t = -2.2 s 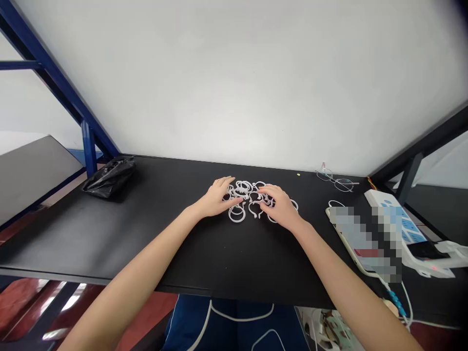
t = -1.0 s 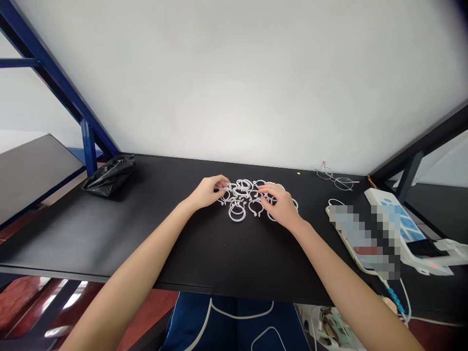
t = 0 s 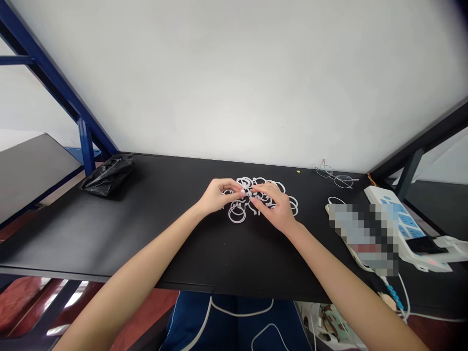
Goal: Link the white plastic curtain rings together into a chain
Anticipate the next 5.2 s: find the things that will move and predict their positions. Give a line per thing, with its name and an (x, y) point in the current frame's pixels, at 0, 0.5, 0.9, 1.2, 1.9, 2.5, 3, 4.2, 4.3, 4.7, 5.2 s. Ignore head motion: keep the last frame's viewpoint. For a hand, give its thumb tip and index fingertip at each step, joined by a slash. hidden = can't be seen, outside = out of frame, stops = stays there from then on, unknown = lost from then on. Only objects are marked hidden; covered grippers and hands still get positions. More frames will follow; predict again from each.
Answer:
white plastic curtain ring: (242, 194) (246, 198) (245, 197) (242, 194) (246, 198) (247, 203) (248, 203) (243, 198) (232, 187) hidden hidden
left hand: (246, 195)/(242, 192) (253, 201)/(249, 202) (255, 207)/(252, 195) (252, 193)/(246, 198) (248, 191)/(242, 207) (251, 195)/(240, 209) (251, 198)/(239, 209) (250, 192)/(241, 205) (237, 179)/(232, 194) (209, 175)/(202, 179) (195, 174)/(188, 175)
right hand: (252, 199)/(251, 191) (253, 198)/(250, 200) (255, 194)/(253, 196) (254, 194)/(252, 197) (256, 200)/(259, 214) (257, 205)/(259, 218) (257, 205)/(260, 219) (259, 199)/(261, 215) (263, 197)/(264, 213) (265, 197)/(266, 212) (260, 199)/(260, 211)

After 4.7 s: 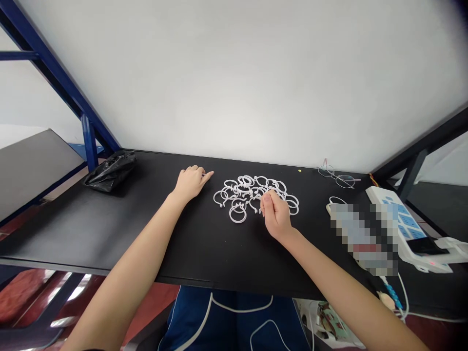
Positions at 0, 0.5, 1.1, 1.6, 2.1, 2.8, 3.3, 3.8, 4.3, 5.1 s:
white plastic curtain ring: (220, 198) (220, 198) (220, 198) (220, 198) (220, 198) (220, 201) (217, 197) (232, 203) (232, 202) (233, 199)
left hand: (211, 173)/(203, 177) (196, 172)/(190, 172) (193, 174)/(193, 175) (201, 174)/(201, 173) (227, 185)/(225, 190) (228, 182)/(220, 195) (225, 177)/(211, 189) (240, 184)/(226, 200) (241, 185)/(227, 200) (203, 178)/(204, 177)
right hand: (266, 195)/(267, 210) (261, 197)/(261, 209) (257, 200)/(257, 207) (255, 201)/(253, 206) (252, 203)/(250, 208) (245, 208)/(247, 216) (245, 208)/(246, 215) (239, 213)/(240, 212) (240, 212)/(239, 212) (247, 207)/(245, 208)

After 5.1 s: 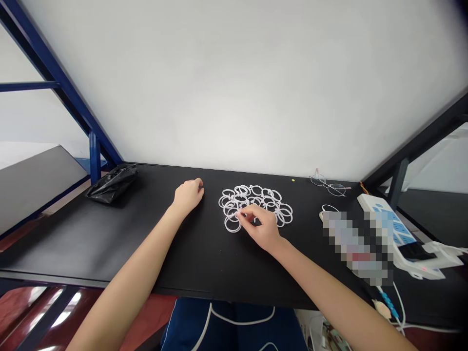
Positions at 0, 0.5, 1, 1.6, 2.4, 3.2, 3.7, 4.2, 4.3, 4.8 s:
left hand: (200, 188)/(201, 187) (234, 200)/(236, 195) (242, 205)/(237, 203) (241, 204)/(234, 206) (241, 203)/(234, 211) (241, 205)/(229, 216) (241, 205)/(230, 216) (243, 205)/(237, 212) stops
right hand: (240, 215)/(238, 215) (239, 216)/(238, 216) (242, 212)/(242, 212) (242, 212)/(243, 218) (241, 215)/(243, 223) (240, 219)/(242, 227) (239, 219)/(242, 227) (241, 214)/(243, 223) stops

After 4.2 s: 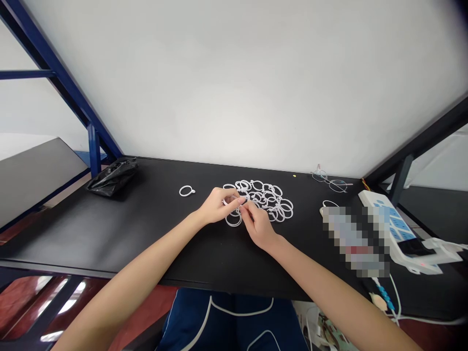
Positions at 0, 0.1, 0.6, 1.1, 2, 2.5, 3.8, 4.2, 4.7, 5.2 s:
white plastic curtain ring: (232, 202) (232, 202) (232, 202) (231, 199) (227, 194) (228, 195) hidden hidden hidden (191, 193)
left hand: (244, 199)/(238, 207) (244, 199)/(238, 206) (244, 201)/(240, 207) (241, 193)/(235, 204) (235, 185)/(235, 194) (236, 184)/(234, 198) (201, 179)/(198, 182) (196, 185)/(194, 187) (203, 186)/(197, 188) (194, 200)/(199, 190)
right hand: (241, 208)/(244, 217) (241, 209)/(244, 217) (243, 206)/(245, 216) (238, 208)/(245, 212) (234, 219)/(225, 223) (235, 218)/(226, 221) (235, 217)/(228, 212) stops

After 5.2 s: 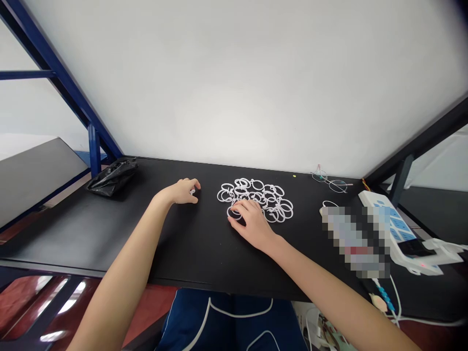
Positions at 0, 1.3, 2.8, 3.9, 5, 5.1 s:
left hand: (194, 200)/(199, 190) (199, 191)/(198, 187) (238, 192)/(234, 199) (246, 202)/(245, 196) (246, 202)/(237, 202) (245, 200)/(237, 201)
right hand: (232, 217)/(230, 213) (230, 216)/(232, 212) (241, 207)/(241, 194) (243, 203)/(241, 203) (240, 206)/(238, 207) (240, 207)/(237, 206)

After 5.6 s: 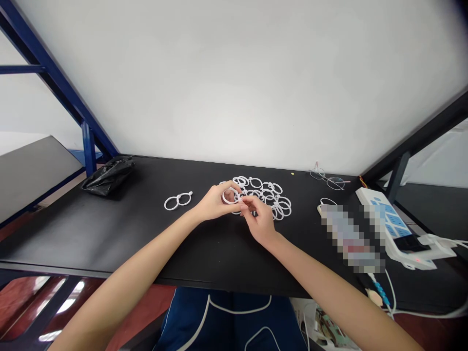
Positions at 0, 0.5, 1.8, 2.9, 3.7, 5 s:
white plastic curtain ring: (231, 196) (230, 196) (235, 194) (233, 196) (229, 205) (211, 185)
left hand: (246, 207)/(240, 195) (245, 200)/(238, 199) (248, 209)/(238, 194) (237, 188)/(238, 186) (227, 187)/(234, 207) (225, 186)/(214, 186)
right hand: (241, 204)/(239, 203) (240, 203)/(238, 205) (244, 202)/(244, 202) (245, 204)/(243, 207) (236, 212)/(245, 225) (240, 207)/(242, 218)

